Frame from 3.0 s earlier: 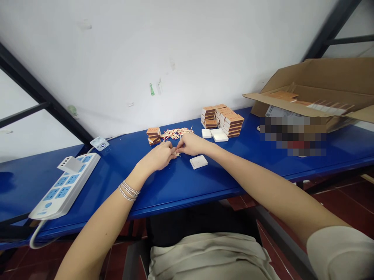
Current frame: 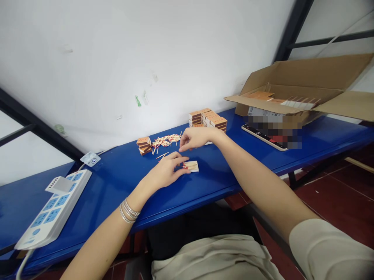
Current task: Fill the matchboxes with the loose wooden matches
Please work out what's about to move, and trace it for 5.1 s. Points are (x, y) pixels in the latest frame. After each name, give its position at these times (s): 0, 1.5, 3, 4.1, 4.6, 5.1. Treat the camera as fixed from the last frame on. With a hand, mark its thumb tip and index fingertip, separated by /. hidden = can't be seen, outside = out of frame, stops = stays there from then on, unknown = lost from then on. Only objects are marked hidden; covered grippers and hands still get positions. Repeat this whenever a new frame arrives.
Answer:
white matchbox tray: (191, 166) (182, 162) (173, 174) stops
small bunch of red-tipped matches: (190, 166) (181, 162) (174, 173) stops
left hand: (189, 170)/(191, 160) (166, 169)/(160, 153) (166, 163)/(160, 156) (164, 162)/(163, 161) (165, 161)/(167, 160) (165, 160)/(166, 159)
right hand: (181, 153)/(184, 152) (185, 172)/(180, 160) (168, 167)/(165, 151) (168, 162)/(167, 159) (168, 161)/(164, 159) (168, 159)/(168, 160)

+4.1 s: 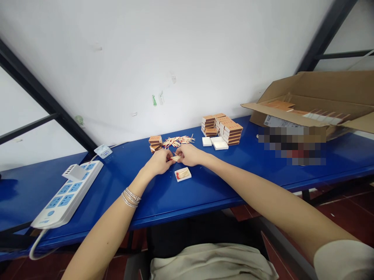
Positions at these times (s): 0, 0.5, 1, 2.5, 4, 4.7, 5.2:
small bunch of red-tipped matches: (175, 159) (175, 158) (176, 158) (182, 170) (184, 173) stops
left hand: (174, 162)/(173, 160) (175, 161)/(176, 160) (175, 159)/(176, 159) (183, 174)/(180, 174) (181, 183)/(179, 169) (185, 186)/(179, 172) (185, 185)/(182, 172)
right hand: (178, 162)/(177, 159) (178, 161)/(174, 158) (178, 159)/(177, 160) (186, 175)/(185, 172) (181, 164)/(184, 166) (183, 172)/(181, 172) (187, 175)/(186, 169)

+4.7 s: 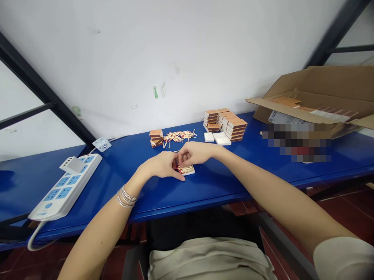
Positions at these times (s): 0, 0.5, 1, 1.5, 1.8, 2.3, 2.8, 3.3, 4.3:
white matchbox tray: (186, 170) (187, 169) (185, 156) (187, 153) (188, 153) (185, 147) (180, 144) (179, 140) (178, 143)
left hand: (186, 181)/(180, 167) (186, 180)/(183, 167) (182, 166)/(178, 153) (184, 164)/(180, 153) (188, 165)/(184, 153) (186, 158)/(178, 152) (183, 150)/(177, 142) (181, 143)/(176, 137) (176, 139)/(178, 139)
right hand: (184, 167)/(183, 167) (189, 170)/(187, 164) (186, 168)/(184, 156) (188, 160)/(187, 153) (186, 161)/(187, 157) (187, 151)/(187, 148) (180, 150)/(180, 144) (180, 146)/(180, 141) (178, 146)/(173, 140)

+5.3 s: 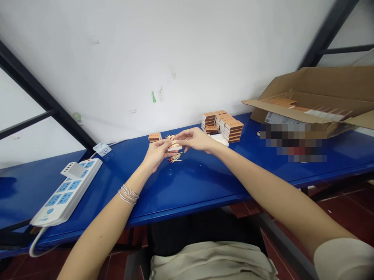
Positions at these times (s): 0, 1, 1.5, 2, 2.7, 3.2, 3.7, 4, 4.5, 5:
left hand: (173, 143)/(176, 142) (175, 142)/(177, 143) (176, 142)/(177, 142) (178, 143)/(178, 142) (178, 143)/(179, 142) (180, 145)/(178, 142) (179, 145)/(177, 142) (178, 145)/(177, 142) (179, 143)/(178, 143) (181, 148)/(180, 143)

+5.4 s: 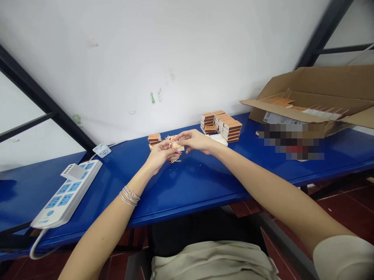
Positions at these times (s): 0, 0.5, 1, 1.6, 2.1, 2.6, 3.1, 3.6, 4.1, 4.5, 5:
white matchbox tray: (178, 148) (178, 148) (179, 148) (179, 151) (182, 174) stops
left hand: (179, 149)/(179, 143) (180, 148)/(179, 143) (181, 147)/(180, 143) (172, 145)/(175, 146) (177, 163)/(172, 156) (174, 161)/(172, 159) (174, 161)/(172, 157) (173, 160)/(172, 159) (174, 160)/(174, 159) stops
right hand: (176, 145)/(174, 143) (176, 147)/(174, 143) (175, 145)/(174, 143) (184, 158)/(179, 150) (182, 166)/(180, 157) (177, 162)/(175, 159) (179, 162)/(174, 155) (175, 162)/(175, 159) (177, 161)/(177, 161) stops

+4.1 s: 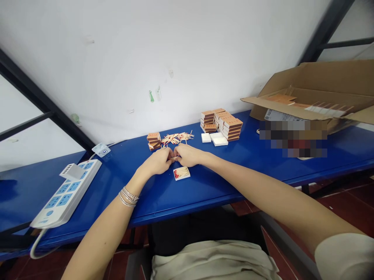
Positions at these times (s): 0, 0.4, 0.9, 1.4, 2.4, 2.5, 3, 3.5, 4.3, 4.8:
white matchbox tray: (182, 173) (182, 173) (182, 173) (182, 173) (182, 173) (182, 173) (182, 173) (182, 172) (180, 159) (177, 157)
small bunch of red-tipped matches: (175, 159) (175, 159) (174, 157) (175, 159) (181, 167) (180, 167) (182, 171) (182, 171) hidden hidden
left hand: (174, 159)/(173, 158) (173, 159)/(172, 160) (173, 160)/(173, 161) (175, 160)/(173, 162) (179, 170)/(181, 169) (179, 170)/(180, 168) (181, 175)/(178, 167) (182, 180)/(180, 166) (179, 165)/(174, 159) (177, 161)/(172, 157)
right hand: (177, 160)/(177, 159) (178, 159)/(176, 160) (178, 160)/(179, 161) (179, 160)/(180, 163) (185, 170)/(190, 171) (185, 171)/(189, 171) (188, 173)/(186, 167) (189, 169)/(187, 168) (182, 145)/(182, 147) (182, 154)/(177, 152)

